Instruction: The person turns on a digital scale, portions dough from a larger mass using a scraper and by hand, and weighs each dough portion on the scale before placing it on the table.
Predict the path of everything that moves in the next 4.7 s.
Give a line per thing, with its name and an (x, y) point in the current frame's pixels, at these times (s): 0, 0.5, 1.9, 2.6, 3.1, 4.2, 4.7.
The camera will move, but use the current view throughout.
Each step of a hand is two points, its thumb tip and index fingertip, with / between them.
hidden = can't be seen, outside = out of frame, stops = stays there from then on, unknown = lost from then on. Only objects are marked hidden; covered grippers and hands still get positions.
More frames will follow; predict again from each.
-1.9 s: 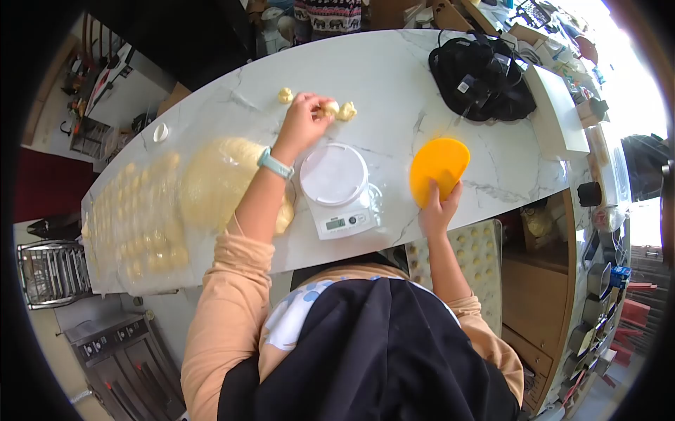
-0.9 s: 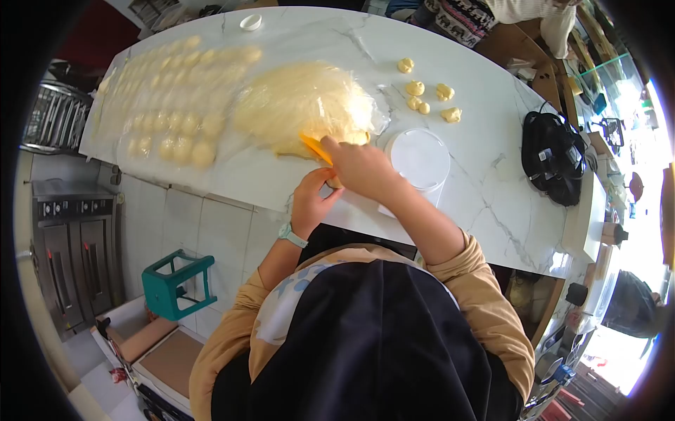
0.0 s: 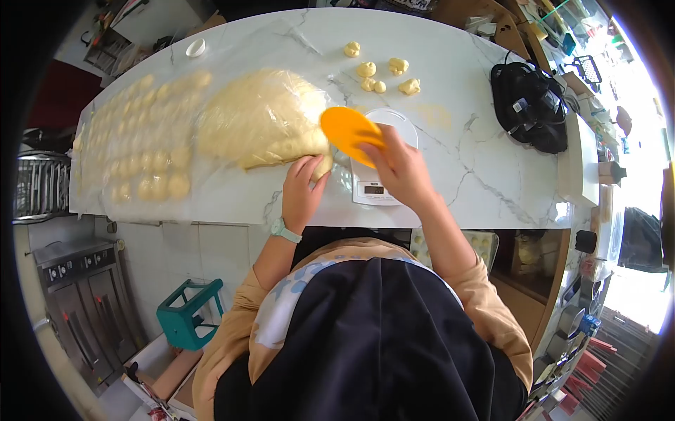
yellow plastic dough scraper: (351, 135) (280, 209) (332, 181) (468, 174) (478, 171) (444, 145) (307, 179)
small dough piece: (367, 104) (380, 47) stops
left hand: (329, 178)/(319, 161) (307, 201)/(301, 189) (340, 212)/(335, 202) (348, 200)/(344, 195) (336, 186)/(327, 162) (328, 170)/(315, 161) (304, 200)/(296, 190)
right hand: (370, 147)/(377, 128) (304, 218)/(296, 205) (346, 202)/(350, 176) (468, 185)/(484, 175) (480, 177)/(492, 171) (440, 155)/(451, 144) (320, 190)/(323, 173)

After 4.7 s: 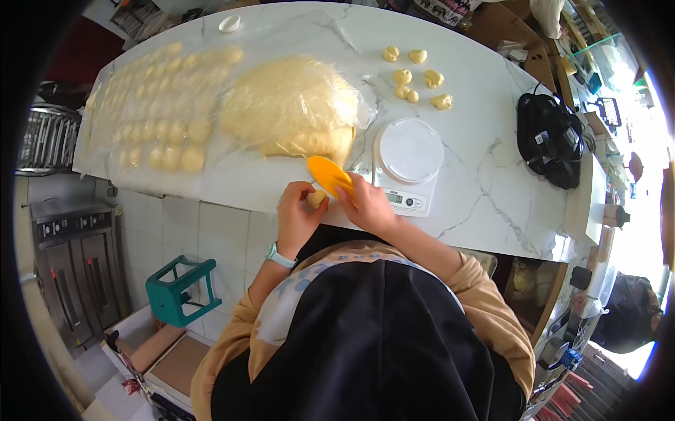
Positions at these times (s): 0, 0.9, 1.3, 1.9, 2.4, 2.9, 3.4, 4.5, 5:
yellow plastic dough scraper: (330, 177) (505, 198) (501, 190) (353, 164) (460, 166) (511, 190) (513, 192) (326, 143) (375, 164)
small dough piece: (315, 199) (406, 154) (406, 154) (346, 201) (401, 144) (455, 121) stops
small dough piece: hidden hidden hidden hidden hidden hidden hidden (334, 170) (344, 195)
left hand: (322, 198)/(316, 186) (339, 176)/(339, 167) (382, 177)/(380, 158) (350, 208)/(350, 195) (378, 140)/(388, 138) (343, 191)/(344, 186) (392, 174)/(389, 160) (344, 183)/(334, 164) (349, 201)/(346, 186)
right hand: (342, 190)/(347, 174) (505, 201)/(516, 201) (501, 193)/(513, 191) (365, 185)/(369, 160) (458, 178)/(476, 168) (510, 195)/(524, 192) (511, 198)/(525, 196) (350, 161)/(348, 140) (387, 173)/(393, 156)

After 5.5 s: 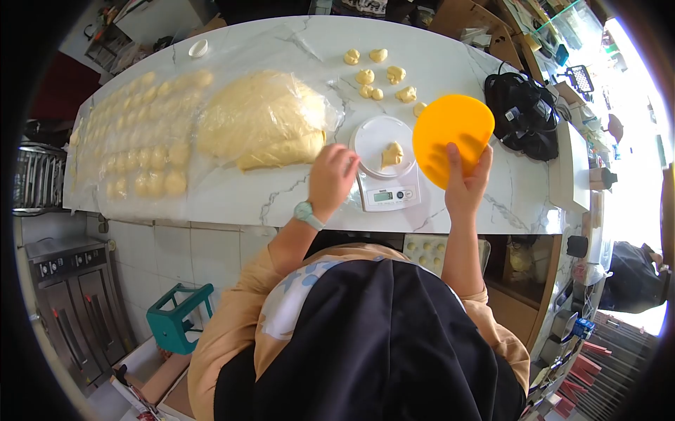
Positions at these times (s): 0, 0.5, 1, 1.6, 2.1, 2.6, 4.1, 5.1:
yellow plastic dough scraper: (451, 138) (273, 137) (214, 171) (245, 158) (277, 144) (334, 145) (490, 180) (484, 192)
small dough piece: (391, 155) (391, 155) (391, 155) (391, 155) (391, 155) (391, 155) (392, 155) (436, 95)
thick strip of dough: hidden (286, 155) (278, 162) (271, 169) (291, 174) (299, 172) (300, 156) (300, 156)
left hand: (359, 162)/(354, 152) (297, 167)/(279, 157) (260, 170)/(243, 164) (282, 170)/(266, 160) (294, 191)/(276, 176) (324, 189)/(287, 152) (389, 151)/(392, 143) (425, 88)/(431, 79)
right hand: (449, 145)/(461, 137) (299, 141)/(289, 130) (241, 168)/(234, 164) (270, 156)/(259, 149) (291, 156)/(284, 144) (336, 165)/(344, 149) (493, 182)/(504, 181) (489, 192)/(495, 192)

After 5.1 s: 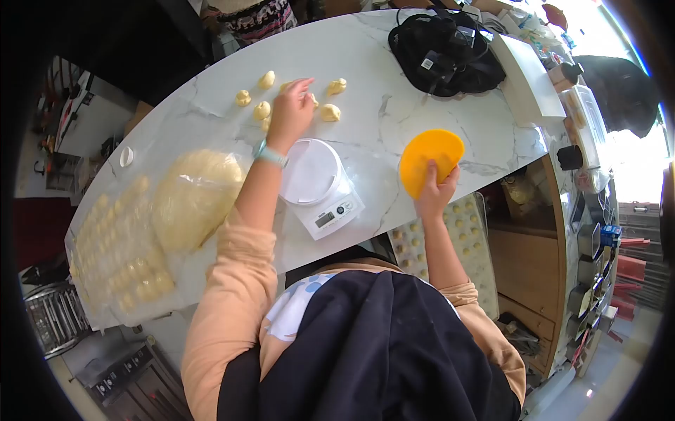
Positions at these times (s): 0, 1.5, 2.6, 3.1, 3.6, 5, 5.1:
yellow plastic dough scraper: (430, 162) (406, 147) (291, 202) (316, 182) (400, 158) (412, 158) (412, 161)
small dough piece: hidden (295, 180) (284, 240) (282, 188) (300, 179) (293, 178) (287, 202)
left hand: (309, 96)/(311, 83) (260, 227)/(253, 219) (289, 242)/(282, 233) (265, 211)/(264, 191) (271, 248)/(268, 242) (294, 186)/(294, 176) (287, 207)/(285, 197)
right hand: (434, 161)/(443, 155) (407, 147)/(425, 137) (302, 206)/(300, 184) (316, 193)/(327, 172) (401, 159)/(419, 144) (416, 159)/(427, 150) (413, 163)/(423, 153)

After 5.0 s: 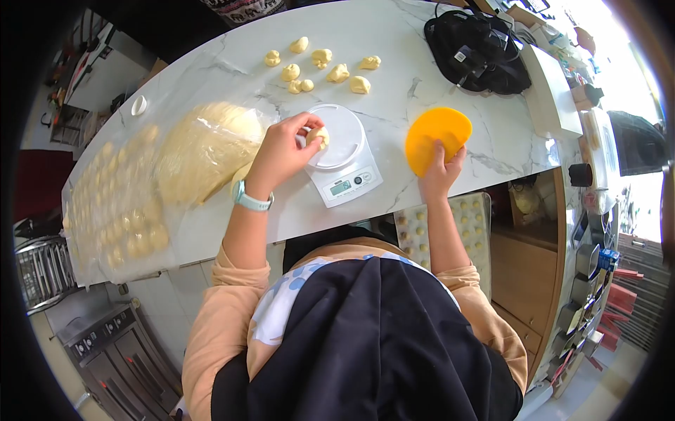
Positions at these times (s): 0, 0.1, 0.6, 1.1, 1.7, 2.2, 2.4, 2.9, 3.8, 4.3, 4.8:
yellow plastic dough scraper: (437, 140) (437, 142) (266, 182) (377, 135) (432, 131) (434, 133) (437, 134) (439, 131) (290, 156) (440, 137) (432, 140)
small dough piece: (317, 138) (307, 162) (288, 216) (326, 145) (326, 145) (326, 146) (337, 103) (337, 92) stops
small dough piece: hidden hidden hidden hidden hidden hidden hidden hidden (287, 209) (329, 146) (329, 146)
left hand: (319, 144)/(320, 135) (308, 165)/(307, 155) (295, 212)/(289, 205) (297, 153)/(303, 148) (244, 212)/(233, 203) (332, 145)/(326, 128) (340, 101)/(336, 99) (270, 129)/(258, 130) (282, 202)/(279, 197) (279, 186)/(269, 177) (322, 157)/(309, 141)
right hand: (441, 142)/(451, 136) (438, 144)/(448, 137) (291, 198)/(284, 177) (379, 143)/(394, 125) (432, 133)/(448, 124) (437, 132)/(449, 127) (439, 133)/(450, 127) (443, 132)/(453, 126) (297, 172)/(302, 153) (440, 141)/(452, 135) (433, 143)/(444, 137)

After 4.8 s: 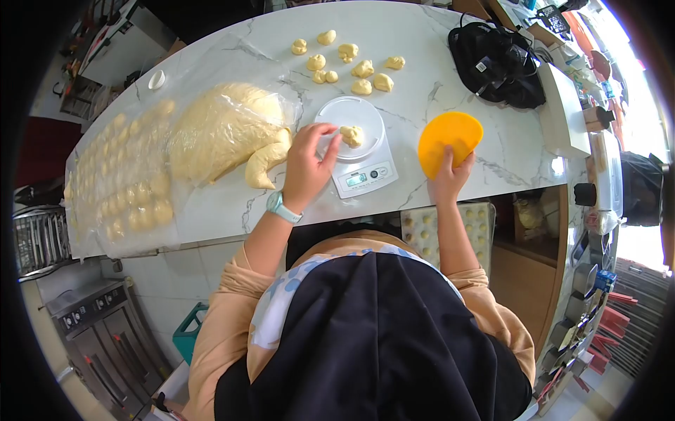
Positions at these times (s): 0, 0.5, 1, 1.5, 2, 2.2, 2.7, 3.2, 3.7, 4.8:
yellow plastic dough scraper: (449, 143) (451, 145) (446, 142) (237, 177) (321, 176) (429, 133) (454, 148) (457, 146) (422, 116) (455, 135)
small dough piece: (351, 136) (353, 114) (335, 144) (335, 144) (335, 144) (335, 144) (335, 144) (401, 96) (384, 103) (384, 103)
thick strip of dough: (265, 159) (265, 159) (265, 159) (266, 153) (263, 158) (263, 158) (263, 158) (263, 158) (261, 157) (275, 145)
left hand: (344, 146)/(333, 128) (361, 116)/(361, 108) (320, 151)/(319, 132) (269, 191)/(261, 195) (285, 203)/(279, 197) (308, 168)/(309, 163) (324, 132)/(323, 129) (402, 113)/(398, 88) (276, 167)/(250, 157) (276, 126)/(236, 106)
right hand: (450, 146)/(461, 141) (452, 149)/(462, 144) (449, 146)/(459, 139) (264, 182)/(253, 165) (336, 186)/(335, 167) (427, 145)/(441, 133) (457, 153)/(467, 148) (459, 149)/(466, 145) (412, 125)/(423, 113) (449, 143)/(467, 136)

